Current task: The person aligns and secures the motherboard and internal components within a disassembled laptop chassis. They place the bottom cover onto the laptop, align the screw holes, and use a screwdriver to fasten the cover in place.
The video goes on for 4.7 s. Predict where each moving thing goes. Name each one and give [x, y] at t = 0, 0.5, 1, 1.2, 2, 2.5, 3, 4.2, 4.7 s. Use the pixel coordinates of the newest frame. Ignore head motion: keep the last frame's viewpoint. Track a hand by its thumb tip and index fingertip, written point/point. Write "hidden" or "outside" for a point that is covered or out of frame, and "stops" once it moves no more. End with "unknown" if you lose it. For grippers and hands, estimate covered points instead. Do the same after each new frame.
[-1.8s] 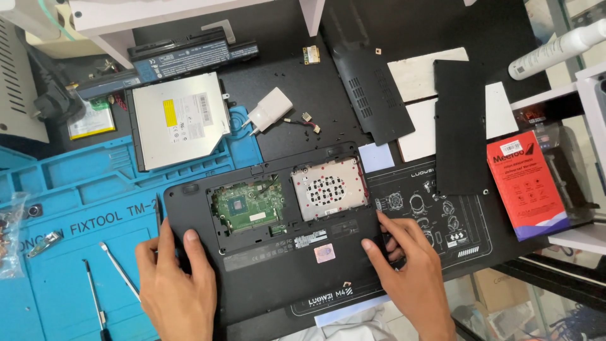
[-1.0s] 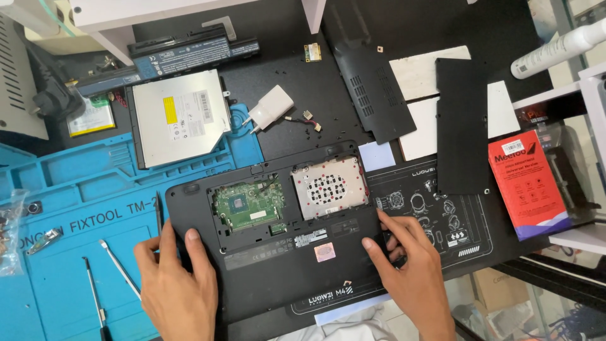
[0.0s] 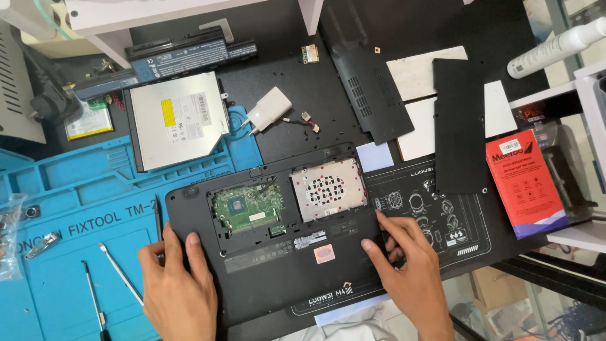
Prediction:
black laptop bottom cover: [279, 236] [279, 233] [278, 231] [279, 231] [282, 233] [285, 236] [282, 232] [288, 233] [292, 238]
red laptop chassis with green motherboard: [278, 231] [278, 231] [278, 231] [278, 231] [278, 231] [278, 231] [278, 231] [287, 231] [291, 238]
left hand: [192, 238]/[170, 223] [197, 233]/[167, 215] [220, 218]/[186, 183] [221, 217]/[188, 182] [220, 213]/[182, 180] [206, 200]/[190, 177] [215, 208]/[192, 176] [217, 209]/[169, 191] [171, 206]/[166, 197]
right hand: [366, 242]/[377, 212] [361, 232]/[379, 192] [324, 224]/[349, 178] [325, 226]/[346, 180] [341, 209]/[359, 167] [318, 200]/[336, 149] [316, 199]/[333, 150] [358, 162]/[365, 143] [372, 154]/[364, 145]

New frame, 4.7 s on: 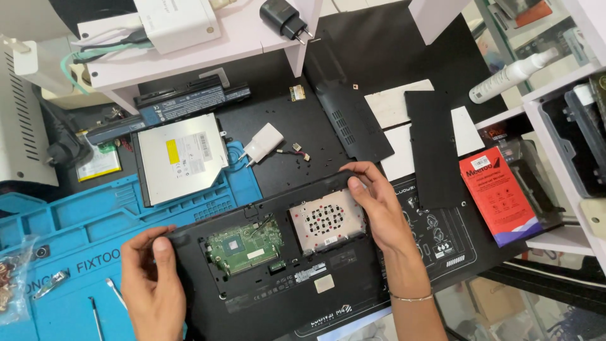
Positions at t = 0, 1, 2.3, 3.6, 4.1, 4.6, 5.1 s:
black laptop bottom cover: [282, 261] [267, 273] [267, 266] [273, 263] [270, 261] [269, 247] [272, 253]
red laptop chassis with green motherboard: [280, 261] [267, 273] [270, 268] [274, 261] [269, 258] [268, 245] [270, 247]
left hand: [166, 240]/[160, 233] [142, 254]/[169, 243] [175, 301]/[179, 284] [192, 311]/[188, 295] [187, 308]/[189, 295] [196, 292]/[184, 290] [281, 311]/[253, 271]
right hand: [348, 178]/[341, 171] [351, 179]/[337, 176] [349, 173]/[333, 173] [346, 171]/[328, 170] [331, 180]/[331, 159] [357, 260]/[364, 222] [362, 246]/[362, 217]

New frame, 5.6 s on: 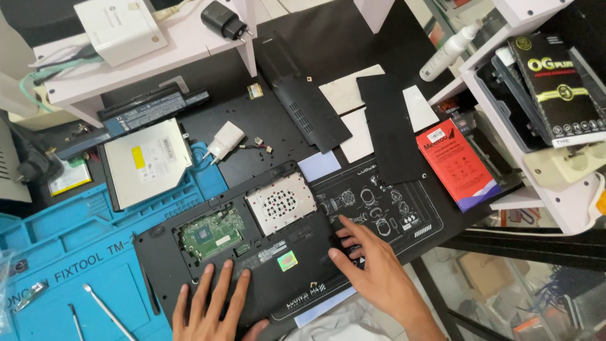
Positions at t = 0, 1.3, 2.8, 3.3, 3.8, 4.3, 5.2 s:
black laptop bottom cover: [242, 254] [241, 270] [249, 269] stops
red laptop chassis with green motherboard: [242, 251] [240, 265] [248, 265] stops
left hand: [266, 321]/[245, 276] [294, 316]/[281, 276] outside outside outside outside outside
right hand: [334, 250]/[343, 214] [338, 261]/[324, 259] [354, 263]/[337, 262] [347, 264]/[333, 258] outside outside [315, 289]/[302, 284]

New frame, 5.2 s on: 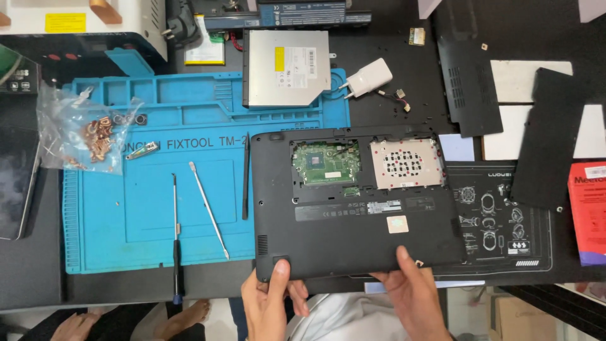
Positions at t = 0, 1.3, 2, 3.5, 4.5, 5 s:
black laptop bottom cover: [354, 204] [352, 206] [352, 204] [353, 198] [351, 209] [341, 231]
left hand: [280, 261]/[295, 276] [281, 261]/[297, 274] [260, 196]/[265, 204] [263, 141]/[262, 170] [268, 157]/[255, 123] [221, 207]/[196, 167]
right hand: [405, 253]/[387, 242] [458, 234]/[440, 219] [448, 234]/[429, 221] [445, 237]/[427, 225] [440, 235]/[456, 233] [457, 254]/[459, 240]

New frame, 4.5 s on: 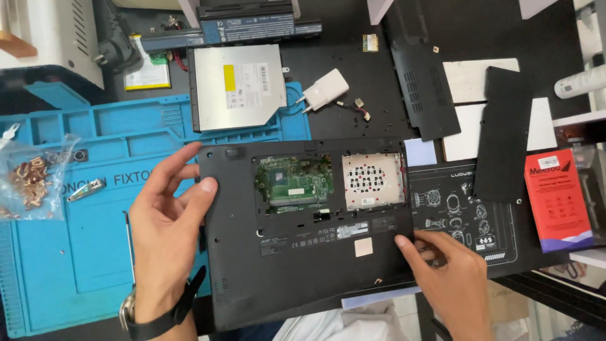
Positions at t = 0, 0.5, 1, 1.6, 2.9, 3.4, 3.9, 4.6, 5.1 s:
black laptop bottom cover: [310, 227] [302, 252] [300, 283] [339, 280] [415, 217] [419, 219] [422, 218] [422, 214] [407, 220]
left hand: [212, 186]/[195, 149] [159, 252]/[126, 209] [172, 292]/[146, 260] [224, 272]/[205, 239] [239, 219]/[217, 182] [264, 210]/[234, 173] [264, 199]/[232, 164] [261, 204]/[235, 165] [226, 225]/[198, 201]
right hand: [403, 240]/[419, 235] [422, 254]/[423, 240] [420, 280]/[420, 265] [424, 267]/[419, 253] [487, 239]/[475, 240] [488, 241]/[478, 245] [496, 245]/[484, 249] [493, 250]/[482, 250] [479, 232]/[470, 235]

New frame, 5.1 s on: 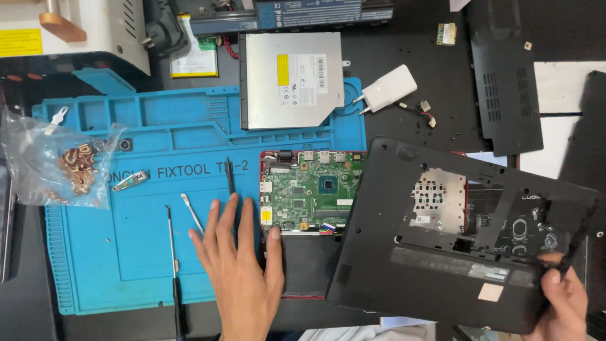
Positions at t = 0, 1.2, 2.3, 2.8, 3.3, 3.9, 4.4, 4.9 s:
black laptop bottom cover: [461, 239] [421, 247] [414, 245] [370, 240] [358, 239] [364, 236] [379, 245] [378, 273]
red laptop chassis with green motherboard: [360, 224] [360, 224] [360, 224] [360, 224] [360, 224] [360, 224] [380, 240] [384, 268]
left hand: [274, 233]/[248, 203] [259, 200]/[257, 197] [251, 200]/[248, 190] [262, 231]/[243, 207] [279, 232]/[255, 205] [278, 226]/[260, 202] [274, 224]/[258, 200] [332, 297]/[312, 243]
right hand: [553, 270]/[540, 269] [514, 265]/[508, 262] [507, 263]/[501, 260] [465, 250]/[462, 242] [449, 244]/[474, 232] [453, 240]/[485, 214] [514, 264]/[494, 229] outside/[505, 248]

